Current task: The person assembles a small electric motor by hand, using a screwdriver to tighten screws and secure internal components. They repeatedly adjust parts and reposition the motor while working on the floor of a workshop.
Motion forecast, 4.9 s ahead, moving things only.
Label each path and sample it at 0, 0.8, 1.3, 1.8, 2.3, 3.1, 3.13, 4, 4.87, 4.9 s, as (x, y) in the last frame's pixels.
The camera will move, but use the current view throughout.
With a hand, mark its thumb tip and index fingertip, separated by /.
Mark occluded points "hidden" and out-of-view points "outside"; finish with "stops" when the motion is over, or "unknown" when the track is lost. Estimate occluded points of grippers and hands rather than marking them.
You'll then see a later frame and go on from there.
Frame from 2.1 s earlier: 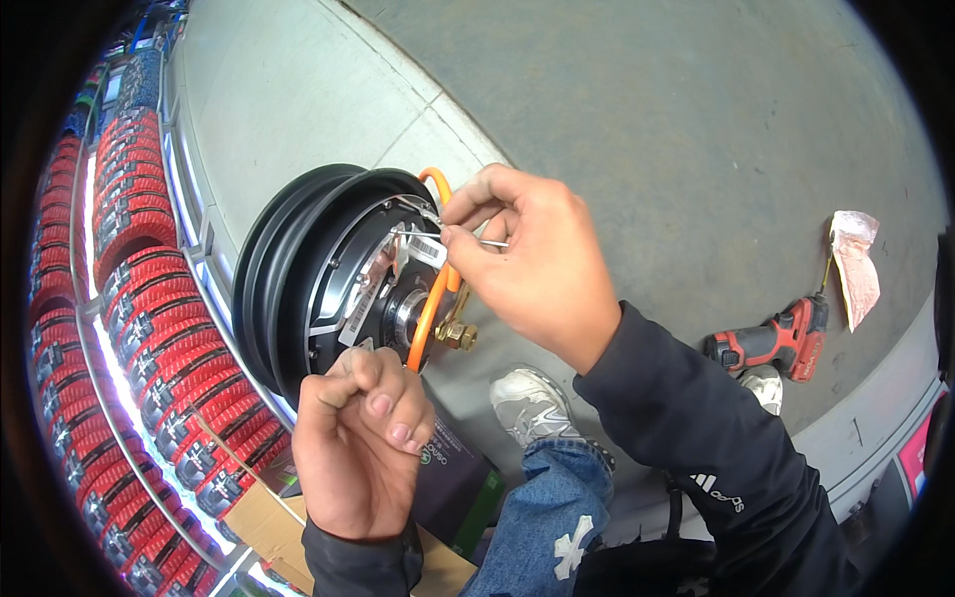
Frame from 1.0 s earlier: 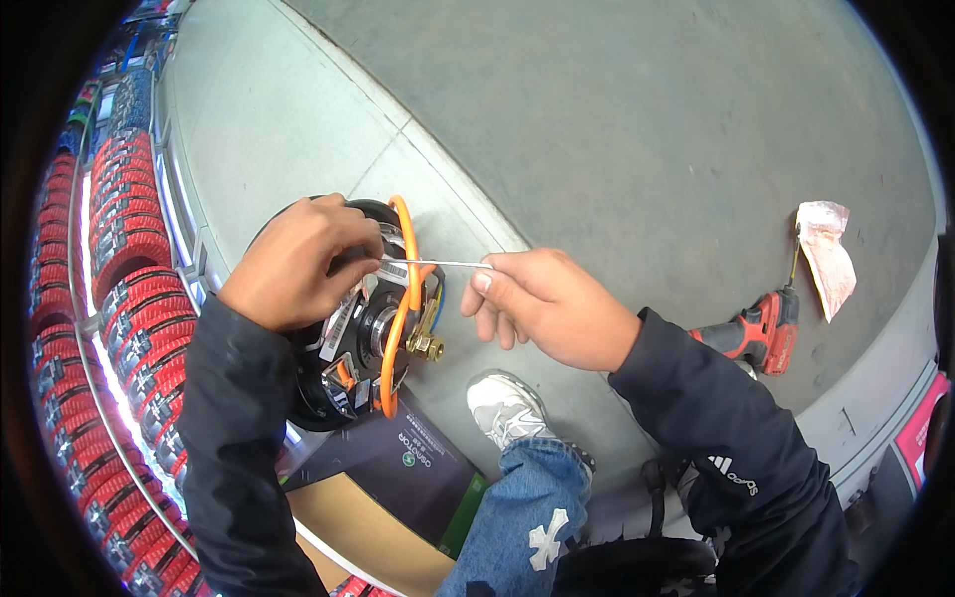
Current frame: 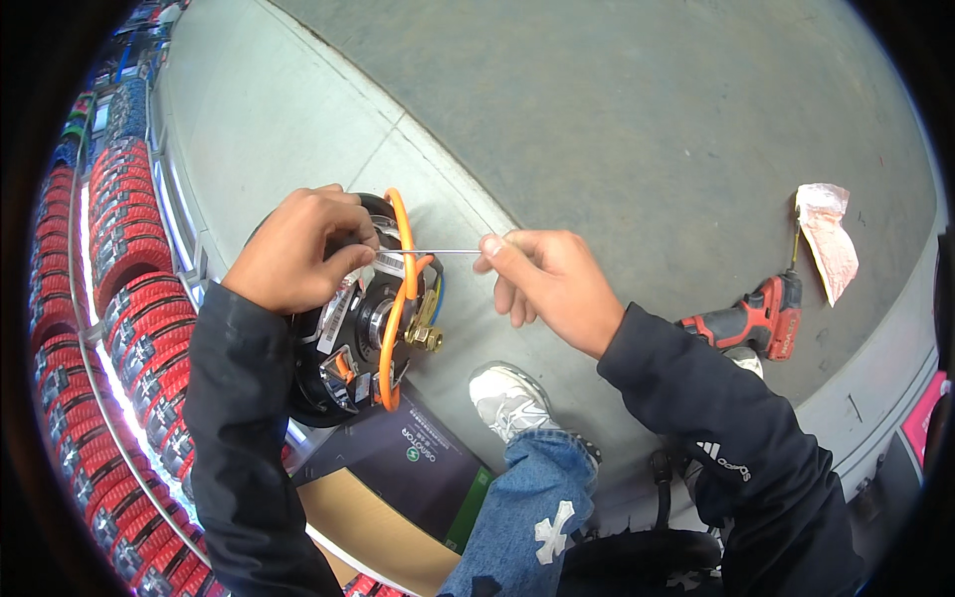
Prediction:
silver hex key: (433, 251) (418, 263) (428, 261) (415, 262) (401, 257) (402, 259) (402, 259) (400, 248) (418, 304) (416, 302)
left hand: (363, 259)/(364, 252) (354, 266)/(367, 252) (364, 265)/(373, 251) (358, 270)/(370, 253) (363, 270)/(358, 257) (366, 266)/(367, 251) (365, 266)/(366, 251) (339, 236)/(355, 221) (355, 263)/(362, 247) (356, 262)/(362, 247)
right hand: (477, 258)/(478, 266) (463, 266)/(477, 274) (463, 249)/(476, 252) (434, 261)/(462, 254) (424, 255)/(461, 258) (426, 263)/(447, 259) (426, 261)/(447, 258) (432, 242)/(450, 244) (434, 313)/(441, 303) (431, 313)/(439, 303)

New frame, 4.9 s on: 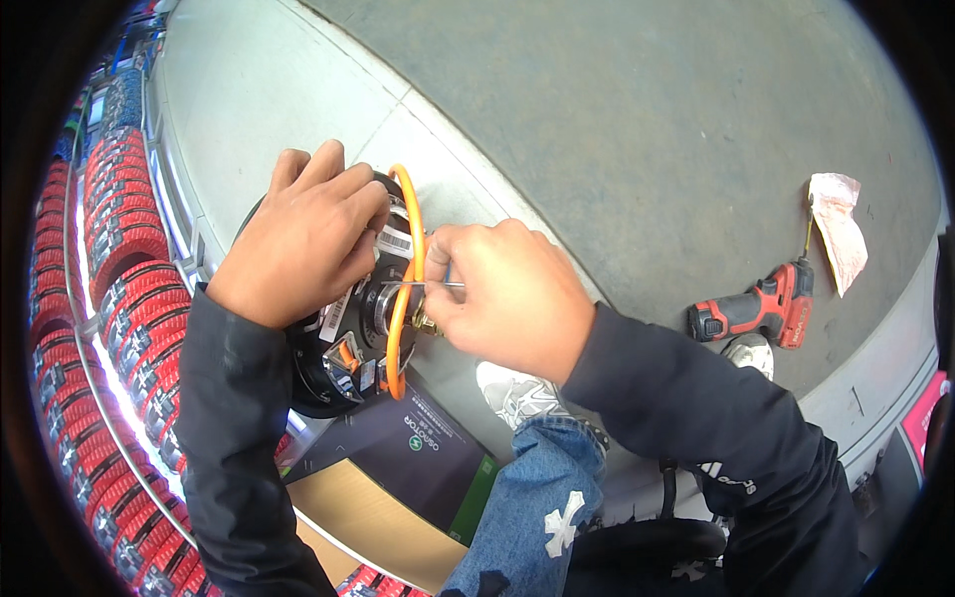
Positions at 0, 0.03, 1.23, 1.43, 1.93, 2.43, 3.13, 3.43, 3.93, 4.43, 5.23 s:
silver hex key: (425, 284) (423, 282) (407, 274) hidden hidden hidden hidden hidden hidden hidden (511, 239)
left hand: (358, 241)/(365, 224) (359, 240)/(366, 224) (366, 237)/(367, 223) (360, 246)/(359, 234) (398, 231)/(396, 218) (429, 205)/(417, 197) (463, 162)/(443, 163) (477, 219)/(475, 212) (461, 217)/(461, 212) (465, 223)/(468, 217) (451, 272)/(453, 253)
right hand: (443, 294)/(450, 283) (439, 293)/(447, 283) (422, 285)/(418, 259) (419, 295)/(417, 260) (433, 260)/(460, 278) (444, 247)/(465, 263) (451, 224)/(460, 247) (477, 141)/(471, 201) (498, 165)/(504, 205) (513, 214)/(508, 217) (511, 240)/(507, 236)

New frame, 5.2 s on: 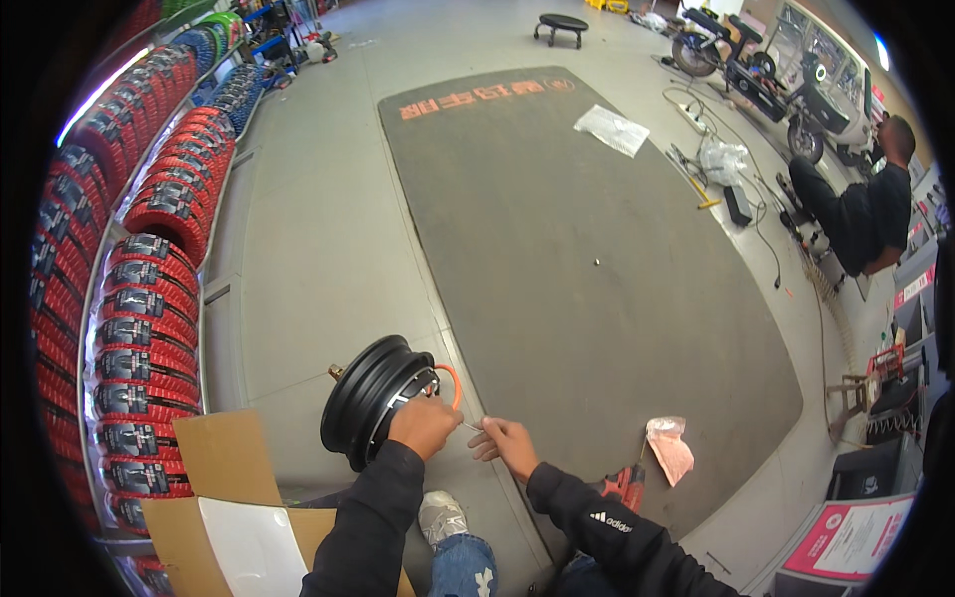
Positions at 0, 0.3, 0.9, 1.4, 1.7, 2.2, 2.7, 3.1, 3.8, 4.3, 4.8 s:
silver hex key: (475, 427) (469, 434) hidden hidden hidden hidden (453, 419) (442, 422) (440, 419) (465, 379) (450, 359)
left hand: (440, 431)/(447, 422) (436, 428)/(441, 426) (424, 438)/(421, 434) (430, 432)/(427, 431) (432, 430)/(430, 429) (432, 425)/(428, 427) (432, 413)/(434, 397) (411, 402)/(418, 400) (415, 403)/(414, 402) (413, 402)/(412, 401) (440, 404)/(443, 397)
right hand: (476, 426)/(471, 426) (461, 429)/(464, 425) (442, 440)/(446, 440) (449, 429)/(454, 430) (450, 428)/(455, 428) (447, 429)/(451, 430) (451, 429)/(460, 429) (449, 433)/(455, 433) (446, 429)/(445, 429) (466, 389)/(467, 400) (439, 363)/(440, 384)

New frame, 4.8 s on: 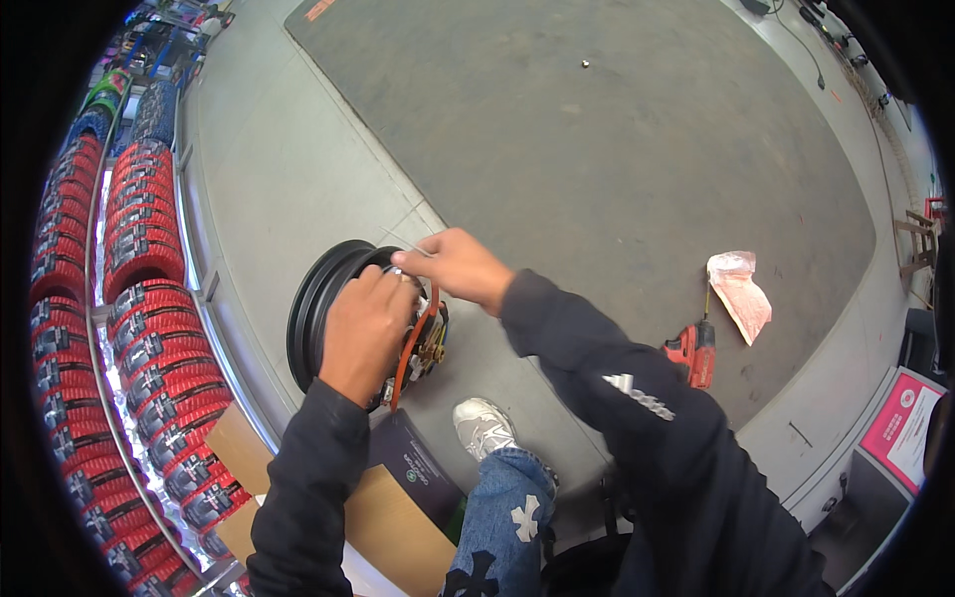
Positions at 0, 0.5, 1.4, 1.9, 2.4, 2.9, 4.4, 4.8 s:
silver hex key: (410, 245) (593, 297) (683, 323) (659, 353) (652, 360) (648, 360) (630, 345) (609, 333)
chrome motor trim piece: hidden (591, 337) (658, 351) (640, 374) (632, 377) (629, 382) (601, 377) (578, 367)
left hand: (411, 310)/(410, 301) (594, 351)/(573, 346) (652, 348)/(638, 351) (621, 365)/(618, 380) (616, 370)/(622, 390) (613, 373)/(623, 390) (601, 400)/(606, 388) (577, 389)/(575, 378)
right hand: (395, 256)/(411, 280) (581, 311)/(592, 334) (674, 338)/(687, 358) (652, 373)/(657, 391) (646, 379)/(639, 394) (645, 379)/(640, 397) (620, 360)/(620, 379) (596, 352)/(598, 373)

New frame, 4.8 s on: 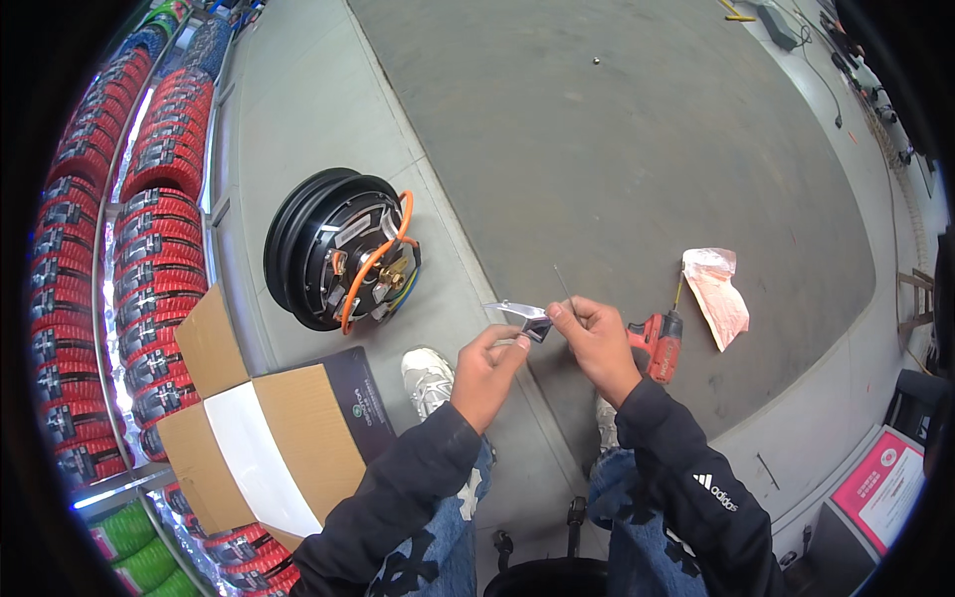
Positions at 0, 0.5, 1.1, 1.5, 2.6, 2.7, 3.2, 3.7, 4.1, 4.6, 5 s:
silver hex key: (566, 290) (515, 261) (517, 263) (557, 277) (502, 303) (502, 318) (506, 311) (508, 315) (450, 301) (397, 266) (406, 272)
chrome motor trim piece: (530, 319) (483, 298) (496, 298) (536, 304) (465, 300) (462, 296) (465, 291) (466, 292) (429, 290) (374, 242) (373, 248)
left hand: (525, 342)/(527, 335) (432, 340)/(438, 319) (456, 324)/(453, 317) (491, 336)/(487, 326) (466, 310)/(474, 308) (462, 306)/(469, 305) (464, 302)/(466, 303) (467, 304)/(471, 300) (429, 307)/(427, 300) (363, 260)/(364, 241) (370, 277)/(370, 241)
right hand: (549, 305)/(549, 331) (499, 277)/(506, 305) (510, 280)/(520, 301) (548, 287)/(561, 306) (515, 309)/(519, 308) (515, 322)/(519, 323) (508, 313)/(514, 313) (514, 319)/(518, 316) (465, 311)/(475, 309) (408, 272)/(407, 264) (410, 279)/(417, 273)

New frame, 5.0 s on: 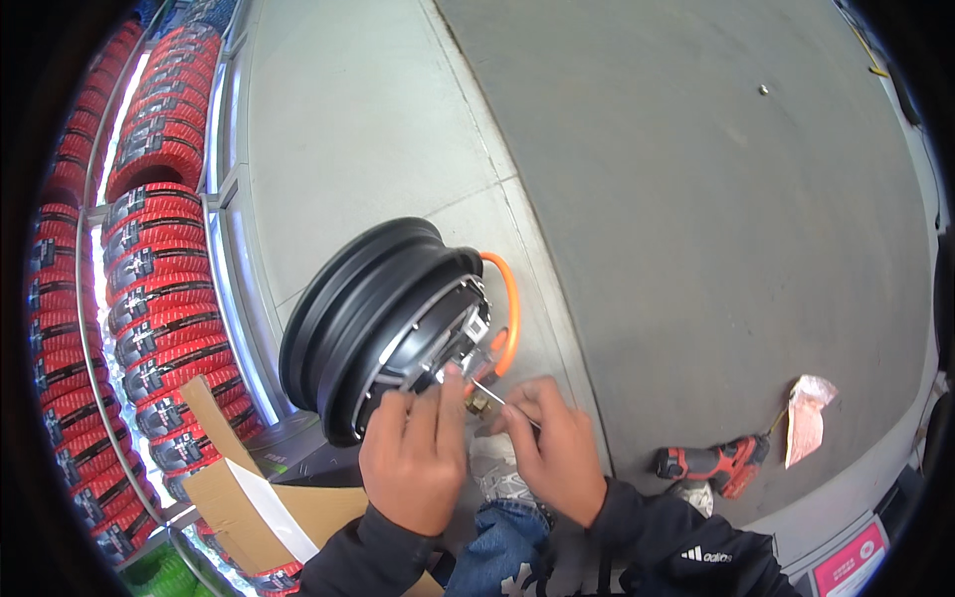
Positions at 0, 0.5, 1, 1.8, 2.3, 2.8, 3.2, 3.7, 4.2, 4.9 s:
silver hex key: (497, 398) (492, 401) (490, 396) (489, 376) hidden hidden hidden hidden hidden hidden
left hand: (448, 413)/(448, 367) (436, 405)/(449, 382) (443, 399)/(450, 371) (434, 396)/(445, 357) (453, 366)/(440, 331) (473, 376)/(445, 343) (469, 378)/(443, 347) (472, 375)/(443, 347) (473, 379)/(442, 353) (475, 372)/(445, 341)
right hand: (503, 410)/(513, 401) (501, 416)/(517, 409) (500, 411)/(517, 406) (503, 392)/(520, 384) (489, 374)/(504, 371) (479, 375)/(497, 359) (479, 386)/(494, 370) (497, 392)/(498, 383) stops

